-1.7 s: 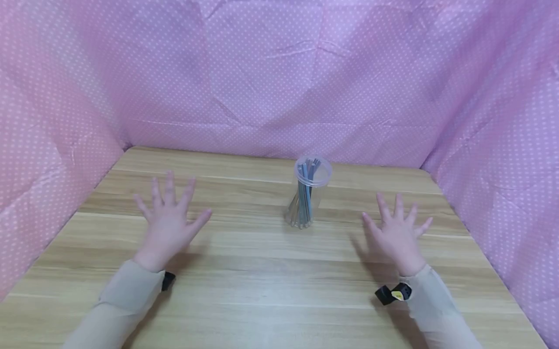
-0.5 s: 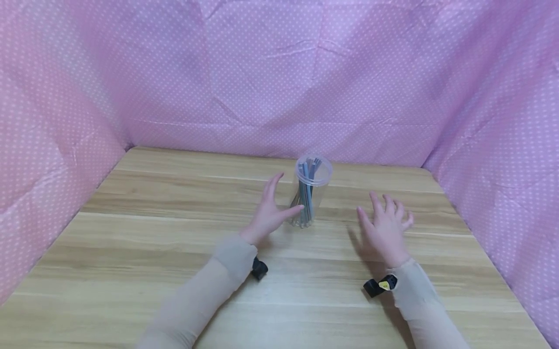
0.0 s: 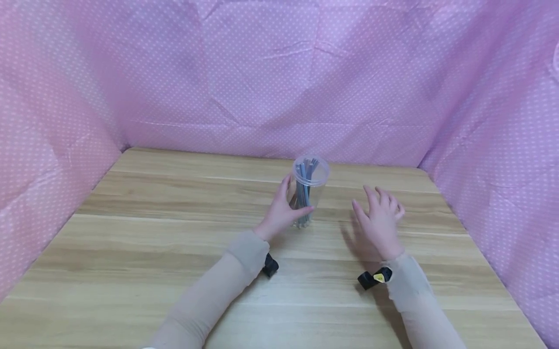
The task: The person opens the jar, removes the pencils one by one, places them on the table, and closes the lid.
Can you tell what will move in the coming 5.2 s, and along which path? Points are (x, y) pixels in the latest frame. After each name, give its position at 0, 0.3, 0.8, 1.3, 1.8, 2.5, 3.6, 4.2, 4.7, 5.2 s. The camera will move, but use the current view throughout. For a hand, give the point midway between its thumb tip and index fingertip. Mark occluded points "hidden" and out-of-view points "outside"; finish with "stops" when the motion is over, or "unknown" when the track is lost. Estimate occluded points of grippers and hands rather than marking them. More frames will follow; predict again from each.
clear plastic jar: (306, 196) (304, 197) (297, 201) (291, 205) (284, 212) (279, 216) (278, 215) (279, 214) (279, 216) (279, 219)
round clear plastic lid: (311, 171) (310, 171) (301, 177) (294, 181) (288, 187) (281, 191) (280, 189) (282, 189) stops
left hand: (302, 189) (301, 190) (292, 196) (287, 199) (281, 204) (275, 210) (277, 212) (276, 211) (277, 212) (277, 216)
right hand: (360, 194) (355, 187) (336, 170) (302, 168) (277, 188) (262, 199) (265, 198) (268, 195) (270, 194) (269, 200)

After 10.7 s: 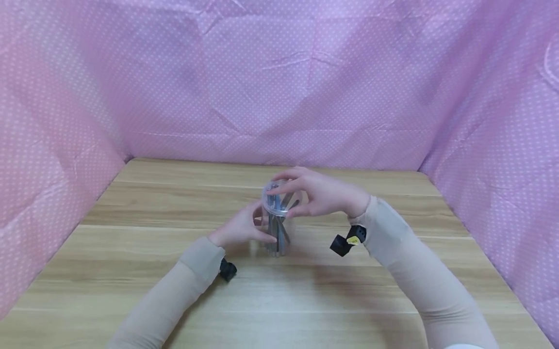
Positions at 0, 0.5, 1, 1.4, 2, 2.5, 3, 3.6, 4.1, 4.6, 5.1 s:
right hand: (274, 207) (269, 204) (270, 205) (272, 204) (272, 204) (267, 200) (272, 205) (269, 199) stops

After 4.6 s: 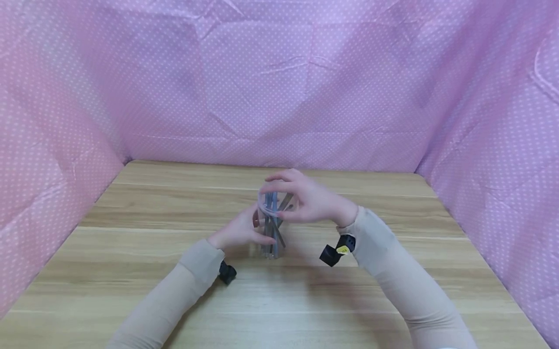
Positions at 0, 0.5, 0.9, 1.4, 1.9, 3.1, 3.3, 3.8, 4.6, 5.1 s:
round clear plastic lid: (276, 201) (278, 200) (279, 201) (279, 204) (279, 204) (279, 203) (279, 202) (287, 195) (317, 200) (336, 213)
right hand: (266, 205) (265, 202) (266, 205) (265, 204) (265, 205) (262, 207) (263, 207) (271, 199) (311, 200) (334, 217)

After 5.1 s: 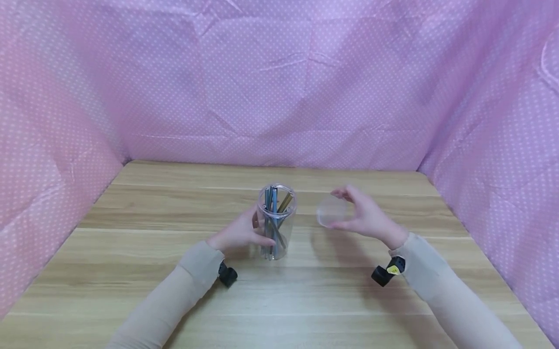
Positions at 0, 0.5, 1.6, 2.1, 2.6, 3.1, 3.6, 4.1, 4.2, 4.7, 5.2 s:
round clear plastic lid: (334, 211) (341, 219) (339, 227) stops
right hand: (332, 215) (344, 225) (336, 226) (334, 227) (333, 215) (320, 211) (301, 194) (283, 189) (281, 189) (273, 195) (272, 196)

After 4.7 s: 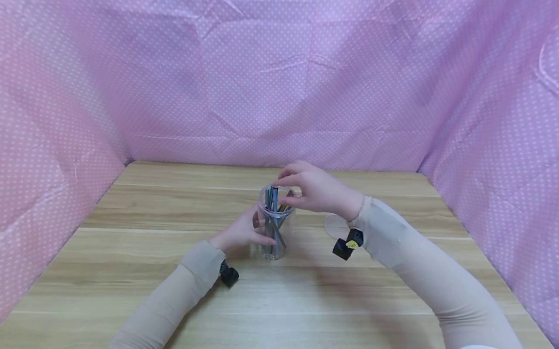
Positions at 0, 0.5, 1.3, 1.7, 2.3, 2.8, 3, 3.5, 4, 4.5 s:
light blue pencil: (274, 217) (274, 217) (274, 217) (274, 217) (274, 217) (275, 222) (275, 219) (283, 207) (300, 187) (311, 188)
right hand: (274, 195) (273, 196) (272, 198) (270, 203) (267, 204) (267, 201) (269, 197) (285, 179) (324, 160) (355, 169)

